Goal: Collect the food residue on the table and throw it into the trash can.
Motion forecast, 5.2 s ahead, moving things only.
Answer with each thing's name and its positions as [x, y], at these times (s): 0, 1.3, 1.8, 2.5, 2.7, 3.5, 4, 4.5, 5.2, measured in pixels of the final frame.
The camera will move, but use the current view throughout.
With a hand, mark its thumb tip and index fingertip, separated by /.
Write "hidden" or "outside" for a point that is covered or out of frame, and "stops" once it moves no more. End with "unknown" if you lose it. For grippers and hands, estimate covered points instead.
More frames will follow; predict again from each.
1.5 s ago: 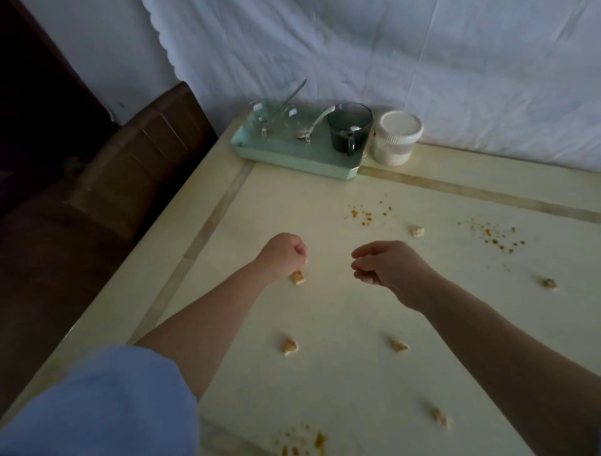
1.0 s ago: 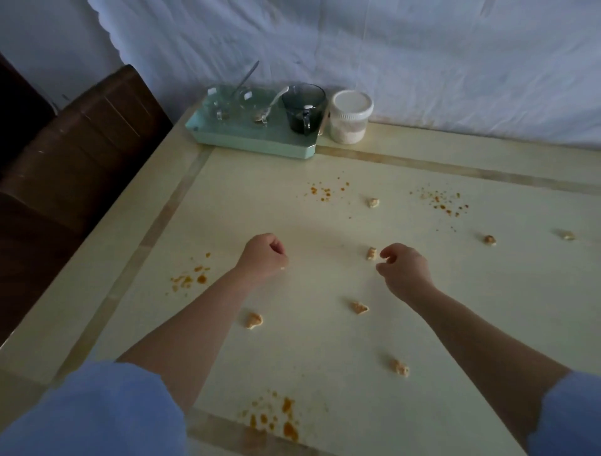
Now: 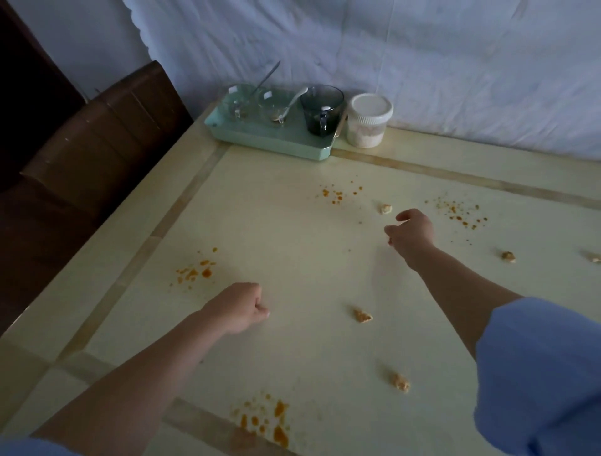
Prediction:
bunch of bread scraps: hidden hidden [434, 377] [506, 290] [497, 266] [568, 281] [575, 284] [575, 331] outside
left hand: [268, 309]/[257, 308] [383, 333]/[382, 348] [436, 338]/[450, 366] [513, 268]/[530, 281] [510, 245]/[519, 256] [560, 246]/[595, 265] [586, 262]/[596, 269] [567, 288]/[599, 309] [541, 439]/outside
right hand: [389, 229]/[396, 219] [398, 399]/[397, 380] [475, 370]/[471, 370] [559, 266]/[547, 264] [541, 260]/[531, 252] [573, 258]/[573, 259] outside/[588, 255] [591, 312]/[585, 306] outside

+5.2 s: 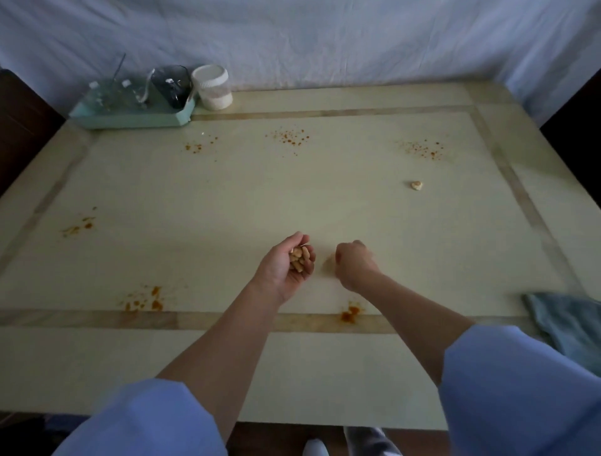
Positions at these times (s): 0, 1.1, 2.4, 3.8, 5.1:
bunch of bread scraps: [300, 258] [299, 262] [366, 189] hidden hidden
left hand: [303, 234]/[310, 240] [305, 244]/[305, 249] [362, 168]/[371, 172] unknown
right hand: [345, 266]/[338, 260] [314, 279]/[311, 265] [389, 175]/[390, 182] unknown

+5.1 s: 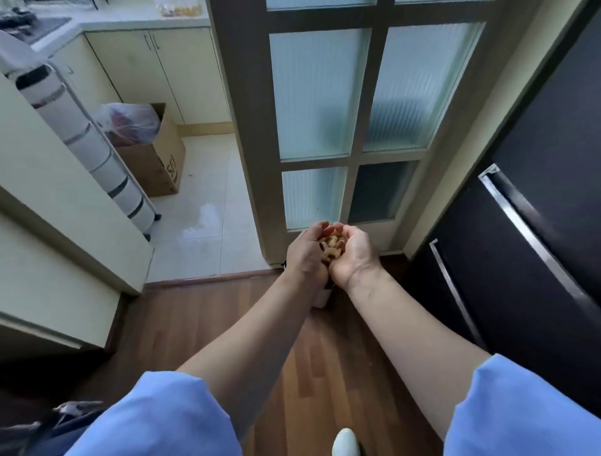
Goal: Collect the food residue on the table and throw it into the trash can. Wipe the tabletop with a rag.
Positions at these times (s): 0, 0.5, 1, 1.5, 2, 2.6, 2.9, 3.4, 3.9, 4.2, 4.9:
bunch of bread scraps: [332, 247] [322, 237] hidden hidden hidden hidden hidden hidden hidden hidden hidden
left hand: [326, 223]/[334, 223] [316, 223]/[322, 224] [314, 206]/[318, 209] [256, 179]/[262, 177] unknown
right hand: [335, 229]/[333, 228] [330, 225]/[323, 226] [325, 206]/[322, 212] [270, 174]/[263, 172] outside unknown

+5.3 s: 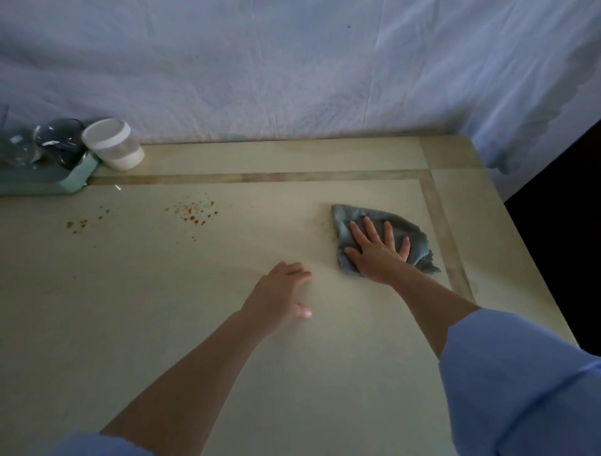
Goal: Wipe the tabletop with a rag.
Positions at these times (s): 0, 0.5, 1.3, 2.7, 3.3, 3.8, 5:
gray-blue rag: [380, 241] [405, 248] [419, 221] [429, 221] [199, 239] [267, 233] [281, 217]
left hand: [309, 309]/[309, 266] [302, 308]/[299, 260] [305, 288]/[311, 242] [307, 251]/[301, 219] [123, 278]/[119, 244] [145, 285]/[156, 249] [151, 279]/[163, 239]
right hand: [346, 245]/[350, 220] [368, 250]/[377, 226] [382, 219]/[393, 200] [388, 219]/[401, 201] [143, 251]/[160, 226] [214, 237]/[233, 214] [230, 223]/[246, 201]

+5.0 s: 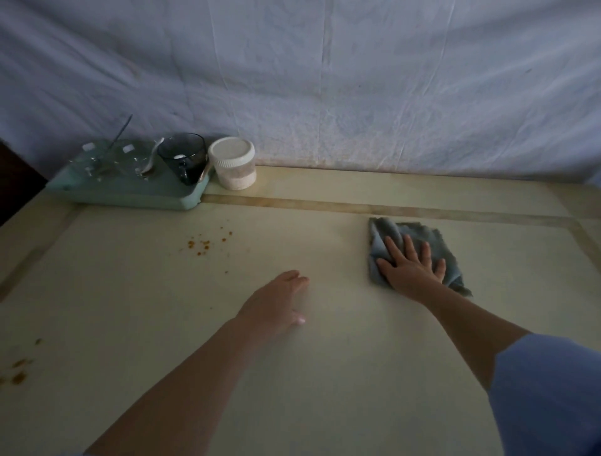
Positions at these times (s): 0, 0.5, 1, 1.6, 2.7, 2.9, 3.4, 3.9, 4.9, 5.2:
gray-blue rag: [414, 255] [249, 276] [303, 240] [187, 251] [490, 243] [450, 242] [213, 250] [89, 247] [95, 268] outside
left hand: [304, 317]/[309, 270] [189, 319]/[179, 273] [183, 297]/[178, 255] [161, 295]/[156, 258] [349, 274]/[339, 245] [305, 277]/[297, 251] [126, 306]/[123, 274] [8, 308]/[3, 283] outside outside
right hand: [378, 258]/[387, 235] [208, 291]/[220, 261] [268, 245]/[292, 223] [149, 269]/[157, 242] [451, 242]/[463, 223] [412, 245]/[424, 226] [174, 267]/[186, 238] [47, 269]/[61, 240] [49, 292]/[63, 262] outside

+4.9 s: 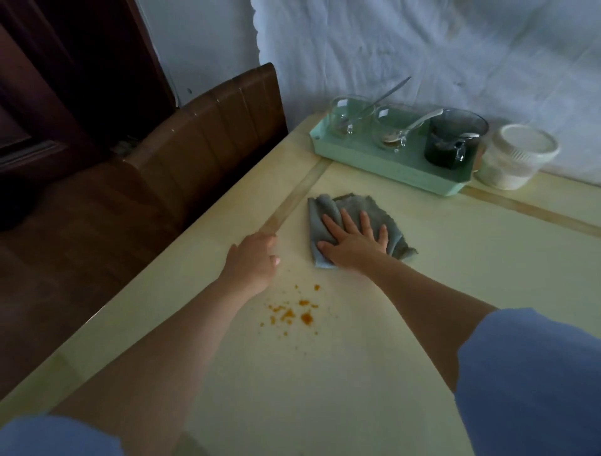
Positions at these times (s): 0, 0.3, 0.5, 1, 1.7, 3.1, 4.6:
gray-blue rag: [357, 230] [285, 300] [305, 281] [308, 210] [234, 307] [139, 407] outside
left hand: [277, 253]/[275, 232] [239, 271]/[235, 257] [254, 288]/[248, 269] [246, 272]/[233, 237] [191, 311]/[187, 293] outside/[59, 431] outside
right hand: [317, 240]/[323, 213] [237, 327]/[237, 284] [271, 299]/[271, 263] [276, 221]/[282, 196] [183, 345]/[183, 303] outside/[85, 390] outside

